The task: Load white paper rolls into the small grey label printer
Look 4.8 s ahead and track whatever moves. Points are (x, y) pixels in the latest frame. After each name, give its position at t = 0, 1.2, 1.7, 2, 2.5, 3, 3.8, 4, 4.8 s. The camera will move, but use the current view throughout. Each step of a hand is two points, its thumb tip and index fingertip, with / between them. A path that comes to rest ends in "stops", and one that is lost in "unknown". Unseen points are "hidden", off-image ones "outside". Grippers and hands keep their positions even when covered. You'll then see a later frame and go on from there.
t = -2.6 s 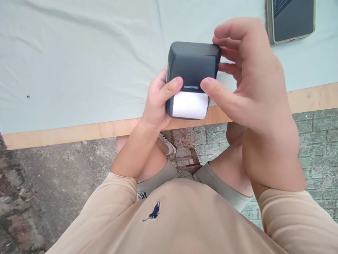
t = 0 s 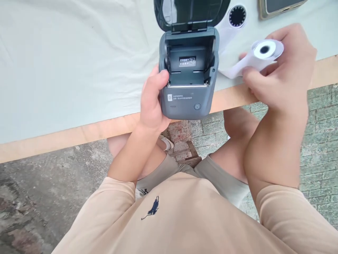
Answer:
small grey label printer: (188, 71) (185, 72) (189, 74) (190, 71) (198, 78) (197, 83) (189, 70) stops
white paper roll with small core: (260, 56) (235, 59) stops
white paper roll with large black core: (232, 23) hidden (189, 73) (186, 75) (195, 108) (195, 111) (187, 73) (189, 73) (264, 52)
left hand: (165, 64)/(182, 66) (161, 68)/(177, 64) (168, 71)/(178, 64) (182, 81)/(181, 66) (173, 71)/(187, 63) (172, 71)/(187, 73) (153, 62)/(179, 68) (170, 72)/(185, 67) (165, 68)/(185, 67)

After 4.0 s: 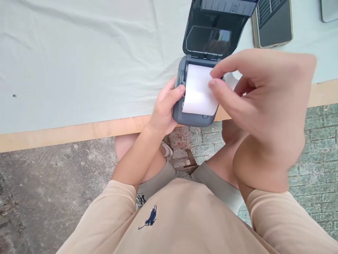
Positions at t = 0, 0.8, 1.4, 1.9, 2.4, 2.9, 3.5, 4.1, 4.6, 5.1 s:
white paper roll with small core: (232, 80) (232, 80) (267, 84) (229, 93) (212, 82) (192, 80) (207, 95) (216, 91) (212, 94) (210, 97)
white paper roll with large black core: (201, 83) (259, 73) (295, 67) stops
left hand: (183, 82)/(195, 79) (179, 78)/(196, 79) (182, 77)/(201, 78) (193, 87)/(199, 83) (192, 86)/(195, 80) (180, 77)/(188, 82) (200, 95)/(198, 78) (199, 99)/(200, 79) (200, 100)/(201, 78) (199, 102)/(199, 80)

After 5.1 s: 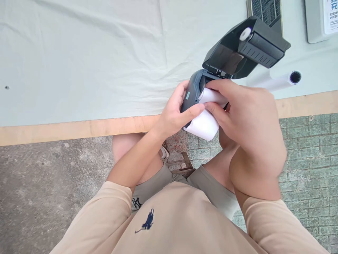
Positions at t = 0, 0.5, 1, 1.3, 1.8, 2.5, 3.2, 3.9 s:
small grey label printer: (204, 86) (198, 84) (205, 95) (203, 95) (205, 95) (206, 90) (199, 88) (203, 86)
white paper roll with small core: (212, 101) (199, 88) (199, 120) (200, 121) (203, 119) (210, 94) (289, 82) (244, 98)
left hand: (201, 105)/(201, 84) (189, 87)/(191, 83) (186, 84)/(198, 82) (199, 92)/(196, 83) (183, 84)/(197, 84) (196, 93)/(200, 84) (189, 85)/(194, 87) (187, 83)/(194, 86)
right hand: (209, 105)/(208, 90) (206, 114)/(202, 107) (261, 73)/(259, 36) (203, 102)/(212, 68) (216, 89)/(217, 65) (224, 96)/(221, 90) (271, 96)/(274, 75) (291, 103)/(314, 86)

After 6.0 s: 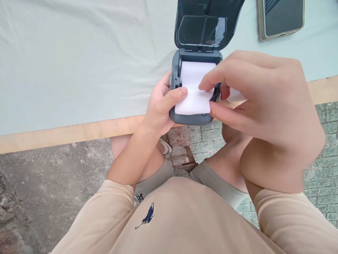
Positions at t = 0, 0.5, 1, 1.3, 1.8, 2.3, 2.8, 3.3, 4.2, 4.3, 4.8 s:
small grey label printer: (196, 79) (195, 79) (198, 87) (200, 91) (196, 88) (198, 85) (195, 82) (197, 73) (204, 73) (203, 71) (201, 74)
white paper roll with small core: (235, 94) (235, 94) (235, 94) (235, 94) (235, 94) (235, 94) (235, 94) (235, 94) (235, 94) (235, 94) (260, 77)
white paper roll with large black core: (196, 82) (196, 83) (192, 110) (193, 116) (191, 112) (192, 114) (190, 113) (201, 75) outside (287, 36) (288, 38)
left hand: (188, 83)/(188, 74) (190, 87)/(188, 75) (171, 69)/(196, 70) (191, 92)/(192, 79) (188, 85)/(191, 80) (183, 74)/(197, 75) (169, 78)/(182, 79) (185, 75)/(193, 69) (197, 72)/(201, 67) (199, 72)/(201, 67) (194, 76)/(195, 69)
right hand: (218, 99)/(206, 97) (208, 119)/(215, 114) unknown

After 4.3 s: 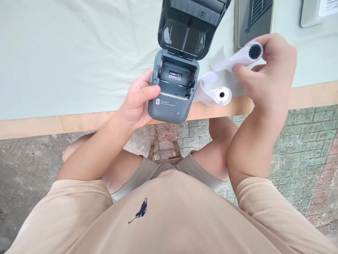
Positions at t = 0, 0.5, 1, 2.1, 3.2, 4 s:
small grey label printer: (174, 79) (173, 81) (175, 78) (171, 86) (169, 84) (168, 82)
white paper roll with small core: (219, 95) (216, 90) (181, 92) (162, 114) (166, 112) (168, 87)
left hand: (167, 81)/(175, 74) (164, 83)/(170, 74) (168, 89)/(170, 75) (139, 74)/(167, 71) (136, 70)/(160, 70) (153, 78)/(169, 80)
right hand: (254, 73)/(254, 64) (215, 100)/(215, 92) (182, 101)/(178, 97) (194, 102)/(185, 88) (167, 95)/(171, 60) (211, 81)/(205, 71)

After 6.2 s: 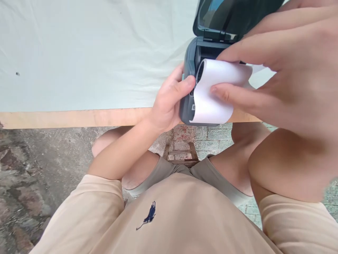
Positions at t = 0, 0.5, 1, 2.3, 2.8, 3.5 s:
small grey label printer: (211, 72) (212, 75) (211, 82) (209, 83) (215, 81) (225, 79)
white paper roll with small core: hidden hidden hidden hidden (298, 91) (318, 92)
white paper roll with large black core: hidden (210, 82) (200, 116) (220, 99) (259, 77) (319, 43)
left hand: (193, 70)/(207, 66) (204, 91)/(204, 71) (197, 73)/(209, 64) (207, 87)/(214, 71) (201, 82)/(211, 68) (208, 79)/(222, 67)

